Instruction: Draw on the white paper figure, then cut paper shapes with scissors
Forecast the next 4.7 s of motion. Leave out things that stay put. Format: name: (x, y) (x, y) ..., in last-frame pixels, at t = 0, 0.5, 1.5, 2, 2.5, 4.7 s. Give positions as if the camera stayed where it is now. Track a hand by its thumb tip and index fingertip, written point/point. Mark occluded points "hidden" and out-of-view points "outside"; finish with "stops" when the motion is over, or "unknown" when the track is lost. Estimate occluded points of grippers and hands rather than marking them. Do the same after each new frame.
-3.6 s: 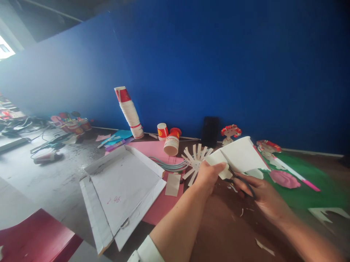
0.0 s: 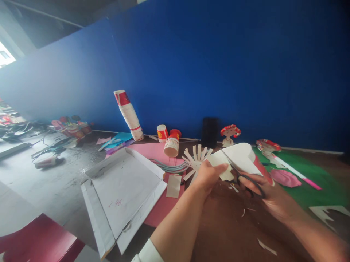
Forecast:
white paper figure cutout: (233, 159) (232, 159) (235, 162) (237, 162) (238, 163) (215, 152)
left hand: (234, 163)/(227, 161) (234, 162)/(228, 160) (225, 165)/(227, 163) (226, 165)/(227, 160) (229, 165)/(228, 163) (221, 158)/(215, 159)
right hand: (237, 177)/(229, 175) (239, 175)/(235, 179) (229, 180)/(224, 172) (230, 178)/(225, 177) (229, 177)/(225, 179) (237, 172)/(228, 169)

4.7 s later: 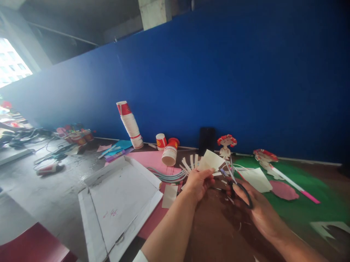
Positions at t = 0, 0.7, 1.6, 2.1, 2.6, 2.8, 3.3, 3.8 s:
white paper figure cutout: (211, 162) (215, 164) (217, 165) stops
left hand: (216, 169)/(210, 169) (221, 171)/(215, 170) (224, 172)/(219, 172) (224, 172)/(219, 171) (223, 172)/(220, 173) (224, 172)/(221, 175) (225, 171)/(220, 173) (226, 171)/(221, 172)
right hand: (232, 183)/(224, 180) (229, 188)/(220, 186) (229, 190)/(221, 185) unknown

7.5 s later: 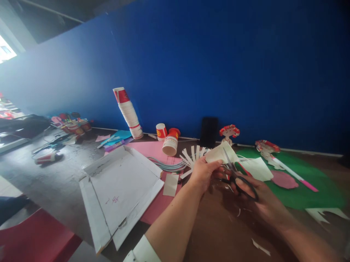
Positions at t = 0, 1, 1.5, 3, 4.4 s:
left hand: (227, 159)/(219, 158) (224, 156)/(214, 160) (223, 156)/(214, 160) (227, 163)/(223, 164) (226, 163)/(221, 164)
right hand: (234, 178)/(235, 191) (233, 178)/(236, 193) (234, 178)/(235, 192) (236, 173)/(234, 184) (235, 174)/(229, 177)

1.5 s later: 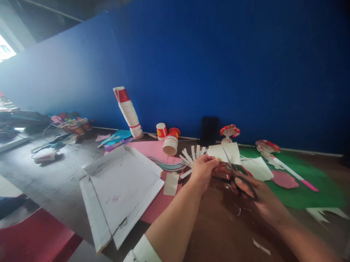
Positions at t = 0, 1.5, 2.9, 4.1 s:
left hand: (223, 156)/(215, 160) (228, 162)/(224, 164) (226, 163)/(221, 163) (223, 159)/(218, 161)
right hand: (234, 178)/(236, 192) (236, 173)/(234, 184) (236, 173)/(229, 177) (234, 175)/(228, 179)

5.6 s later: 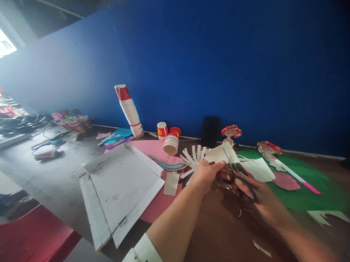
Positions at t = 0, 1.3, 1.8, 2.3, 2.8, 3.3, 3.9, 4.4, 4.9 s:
white paper figure cutout: (221, 154) (223, 153) (225, 154) stops
left hand: (229, 159)/(224, 165) (228, 156)/(220, 163) (227, 156)/(219, 163) (227, 156)/(219, 162) (226, 156)/(219, 162) (225, 155)/(219, 161) stops
right hand: (233, 178)/(225, 179) (234, 179)/(225, 177) (233, 179)/(225, 176) (234, 180)/(225, 179) (232, 181)/(225, 180) (232, 181)/(226, 186) (232, 181)/(231, 190) (232, 182)/(226, 183) (232, 180)/(224, 175)

